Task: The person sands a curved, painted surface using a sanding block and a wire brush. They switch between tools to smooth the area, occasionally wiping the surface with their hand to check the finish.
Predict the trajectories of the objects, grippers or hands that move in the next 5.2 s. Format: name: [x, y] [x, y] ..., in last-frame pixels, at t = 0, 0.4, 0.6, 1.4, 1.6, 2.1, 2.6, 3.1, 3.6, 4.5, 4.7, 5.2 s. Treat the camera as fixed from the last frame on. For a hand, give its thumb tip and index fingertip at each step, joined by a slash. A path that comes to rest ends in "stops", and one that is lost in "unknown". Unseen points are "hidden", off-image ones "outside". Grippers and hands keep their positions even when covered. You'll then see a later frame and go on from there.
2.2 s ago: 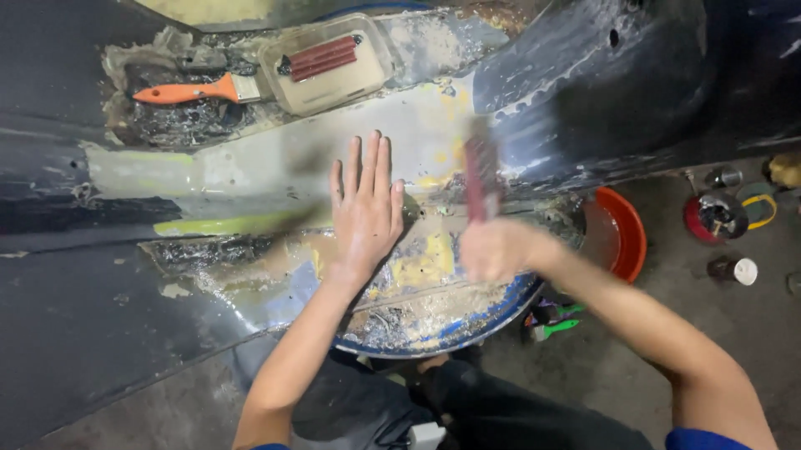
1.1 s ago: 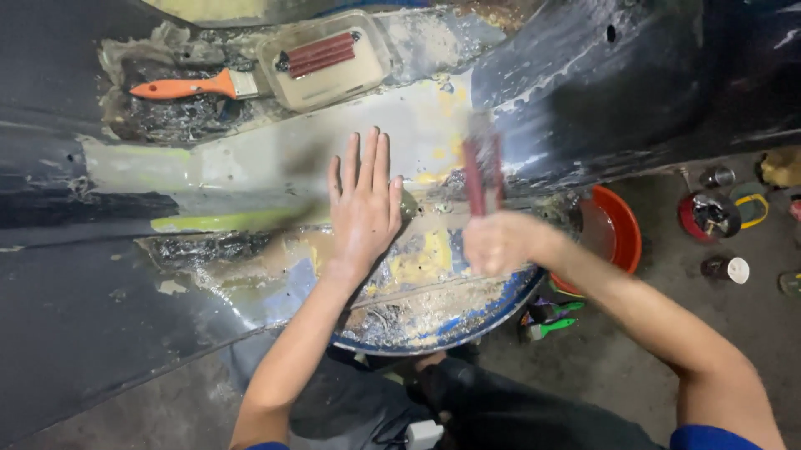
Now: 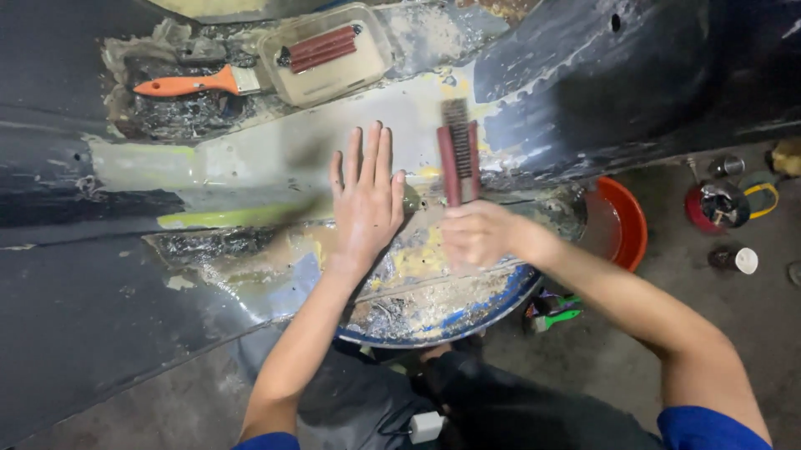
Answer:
wooden-handled wire brush: [466, 184] [474, 171] [506, 163] [501, 163] [485, 161] [432, 235] [396, 296] [405, 315] [442, 111] [413, 125] stops
folded dark red sandpaper: [458, 162] [465, 149] [499, 141] [495, 143] [480, 139] [419, 215] [353, 213] [280, 180] [308, 167] [347, 68] [348, 54] [304, 48]
left hand: [402, 173]/[388, 130] [405, 172]/[390, 128] [406, 174]/[390, 128] [405, 172]/[388, 127] [407, 173]/[389, 128] [434, 203]/[440, 166] [329, 159]/[336, 147] [242, 144]/[246, 140] [254, 145]/[295, 149] [379, 162]/[338, 127] [403, 174]/[371, 146] [405, 172]/[382, 147]
right hand: [448, 248]/[454, 247] [453, 231]/[461, 233] [476, 227]/[487, 228] [472, 226]/[487, 230] [452, 222]/[458, 230] [421, 332]/[429, 307] [418, 381]/[422, 373] [425, 409]/[435, 395] [420, 169]/[434, 153] [357, 75]/[353, 55] [362, 48]/[363, 40] [313, 55]/[299, 41]

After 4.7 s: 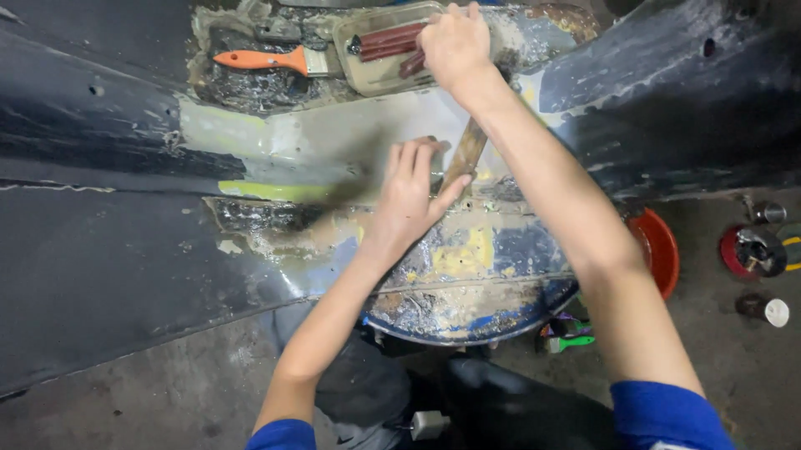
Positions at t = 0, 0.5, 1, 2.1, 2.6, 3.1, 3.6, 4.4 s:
folded dark red sandpaper: [421, 58] [389, 45] [521, 237] [487, 252] [487, 220] [490, 238] [490, 235] [499, 254]
left hand: [467, 176]/[441, 145] [468, 175]/[449, 148] [472, 187]/[477, 156] [477, 189]/[483, 157] [469, 190]/[477, 160] [458, 191]/[471, 149] [455, 196]/[475, 155] [485, 186]/[476, 134]
right hand: [435, 54]/[438, 46] [395, 52]/[385, 37] [521, 242]/[514, 230] [480, 256]/[475, 252] [484, 226]/[474, 217] [486, 238]/[470, 236] [491, 237]/[479, 231] [496, 256]/[488, 246]

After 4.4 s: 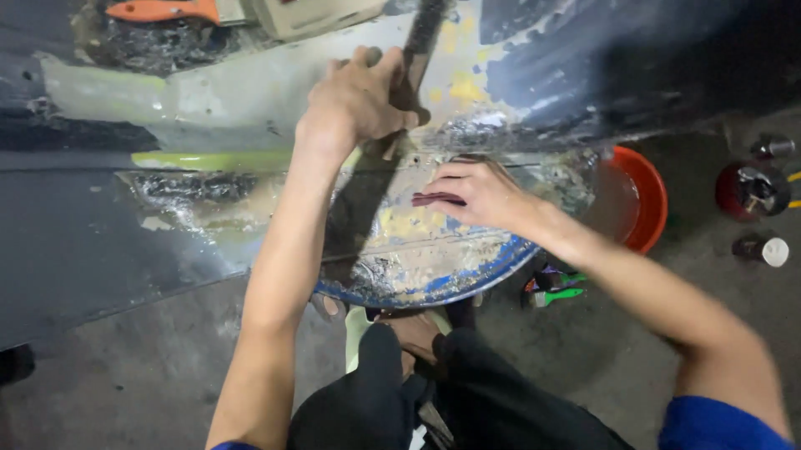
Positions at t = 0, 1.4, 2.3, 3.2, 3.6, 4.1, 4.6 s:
folded dark red sandpaper: [439, 199] [498, 177] [456, 184] [455, 185] [456, 187] [487, 160] [432, 204]
left hand: [414, 125]/[399, 67] [380, 25]/[340, 24] [381, 42]/[350, 5] [380, 42]/[345, 18] [379, 34]/[341, 19] [381, 29]/[334, 25] [383, 24]/[336, 22]
right hand: [437, 202]/[426, 191] [488, 179]/[488, 163] [447, 190]/[438, 178] [449, 191]/[437, 179] [450, 193]/[440, 181] [478, 177]/[469, 159] [422, 208]/[416, 202]

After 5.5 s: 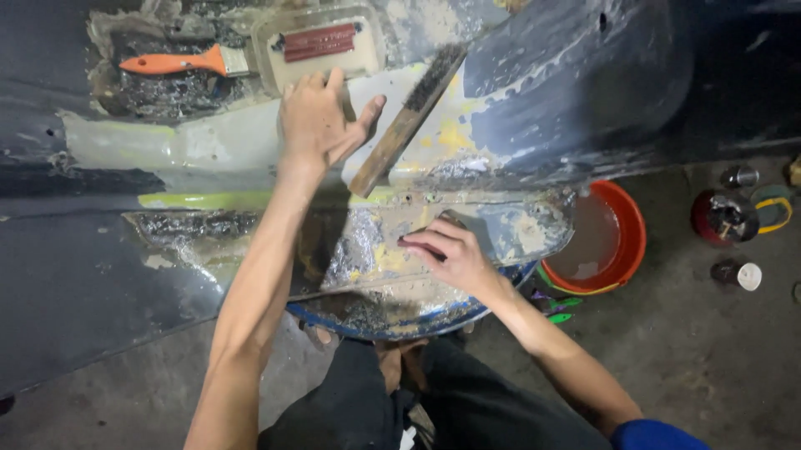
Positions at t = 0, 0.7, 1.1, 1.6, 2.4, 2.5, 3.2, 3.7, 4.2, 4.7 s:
folded dark red sandpaper: [422, 245] [425, 238] [454, 211] [434, 240] [436, 250] [446, 218] [424, 256] [413, 256] [422, 248] [439, 245]
left hand: [382, 97]/[339, 93] [381, 99]/[343, 91] [384, 99]/[354, 78] stops
right hand: [408, 248]/[403, 239] [413, 240]/[409, 235] [440, 224]/[430, 218] [432, 242]/[415, 239] [428, 250]/[415, 247] [437, 223]/[428, 216] [411, 244]/[405, 250] [417, 246]/[397, 254] [421, 251]/[404, 247] [429, 247]/[419, 245]

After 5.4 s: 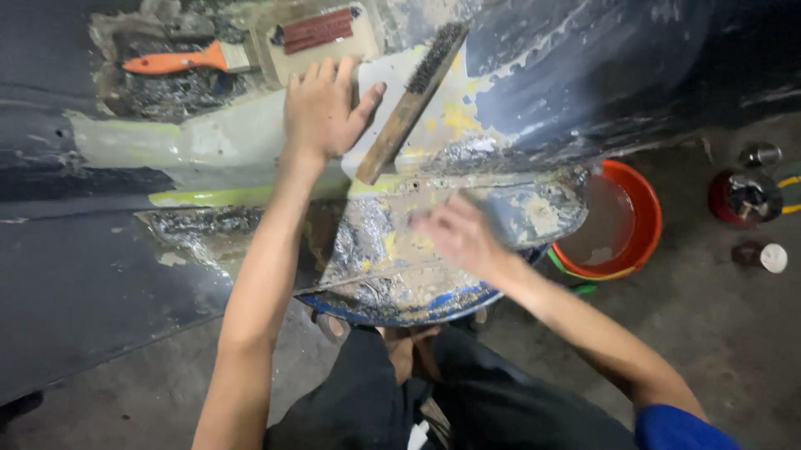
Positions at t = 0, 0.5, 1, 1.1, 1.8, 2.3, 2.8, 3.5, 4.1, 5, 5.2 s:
folded dark red sandpaper: [431, 220] [472, 211] [519, 191] [489, 227] [466, 209] [436, 215] [437, 203] [445, 196] [454, 203] [426, 239] [432, 219]
right hand: [416, 215]/[411, 221] [465, 212]/[456, 211] [510, 198]/[502, 193] [489, 234]/[477, 222] [455, 210]/[450, 218] [428, 215]/[417, 217] [424, 207]/[424, 209] [434, 198]/[425, 196] [443, 208]/[445, 218] [420, 232]/[408, 236] [430, 217]/[416, 221]

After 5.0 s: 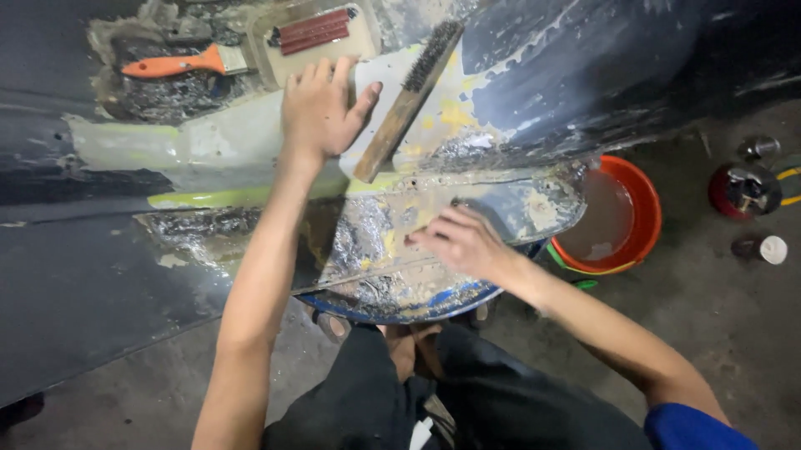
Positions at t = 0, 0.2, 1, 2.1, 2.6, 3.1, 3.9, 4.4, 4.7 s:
folded dark red sandpaper: [427, 238] [433, 217] [433, 218] [435, 230] [429, 215] [453, 197] [429, 202] [433, 195] [442, 213]
right hand: [421, 231]/[410, 235] [431, 215]/[417, 219] [426, 213]/[419, 222] [435, 226]/[417, 232] [417, 214]/[417, 224] [442, 201]/[435, 197] [417, 205]/[418, 207] [432, 201]/[419, 191] [436, 214]/[424, 209]

